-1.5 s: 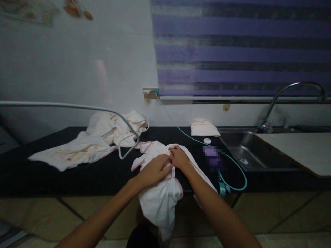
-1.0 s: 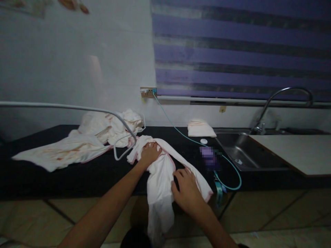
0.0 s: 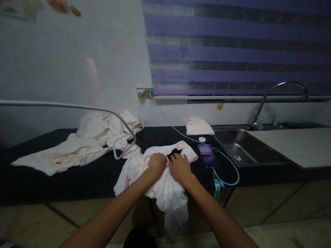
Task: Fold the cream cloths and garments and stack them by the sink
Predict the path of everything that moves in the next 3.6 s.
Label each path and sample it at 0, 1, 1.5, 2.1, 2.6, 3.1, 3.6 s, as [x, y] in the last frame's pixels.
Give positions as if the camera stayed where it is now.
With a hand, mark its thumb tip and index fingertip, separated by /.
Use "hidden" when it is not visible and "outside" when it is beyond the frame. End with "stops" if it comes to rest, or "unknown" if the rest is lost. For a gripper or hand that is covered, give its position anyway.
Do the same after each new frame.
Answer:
cream long-sleeved shirt with pink trim: [164, 179] [164, 166] [167, 165] [166, 165] [165, 168] [165, 180] [160, 177]
left hand: [164, 161]/[162, 162] [171, 148]/[167, 145] [166, 153]/[159, 151] [165, 152]/[161, 147] [163, 156]/[160, 151] [166, 167]/[161, 168] [155, 152]/[150, 154]
right hand: [170, 162]/[170, 159] [158, 177]/[164, 160] [171, 156]/[172, 153] [177, 152]/[180, 151] [176, 154]/[179, 153] [172, 157]/[172, 158] [174, 158]/[173, 158]

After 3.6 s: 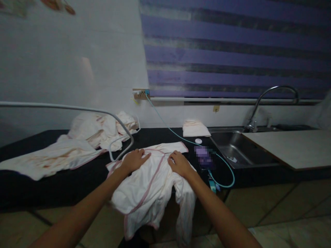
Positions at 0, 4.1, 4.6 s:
cream long-sleeved shirt with pink trim: [155, 180] [153, 186] [156, 189]
left hand: [151, 155]/[145, 156] [149, 140]/[147, 138] [159, 161]/[151, 155]
right hand: [169, 160]/[169, 161] [182, 151]/[184, 150] [172, 151]/[181, 157]

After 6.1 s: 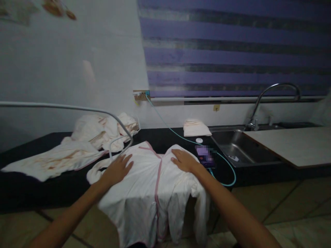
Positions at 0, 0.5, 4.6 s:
cream long-sleeved shirt with pink trim: [155, 186] [158, 187] [162, 177]
left hand: [130, 166]/[133, 160] [167, 159]/[165, 153] [147, 156]/[147, 152]
right hand: [172, 160]/[171, 152] [175, 150]/[174, 145] [172, 150]/[172, 148]

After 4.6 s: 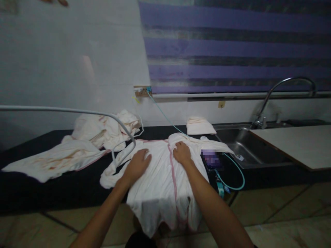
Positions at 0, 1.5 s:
left hand: [149, 155]/[150, 152] [141, 149]/[138, 151]

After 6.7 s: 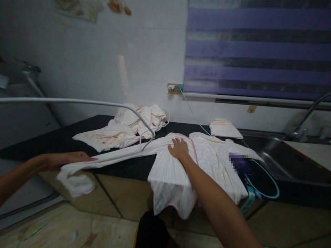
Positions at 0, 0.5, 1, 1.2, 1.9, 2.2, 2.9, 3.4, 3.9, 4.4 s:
cream long-sleeved shirt with pink trim: hidden hidden hidden [191, 170] [190, 173] [186, 176] [189, 172] [190, 177] [190, 171] [186, 173]
right hand: [169, 146]/[173, 139] [169, 146]/[174, 139] [169, 145]/[174, 138] [186, 148]/[188, 137] [238, 205]/[241, 202] [234, 203]/[231, 203] [234, 209]/[228, 213] [255, 231]/[253, 240] [267, 168]/[259, 166] [249, 156]/[244, 150]

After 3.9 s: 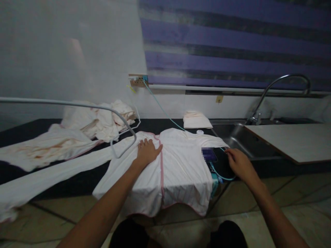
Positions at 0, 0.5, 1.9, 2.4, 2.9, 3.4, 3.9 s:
right hand: [228, 155]/[223, 153] [217, 145]/[212, 140] unknown

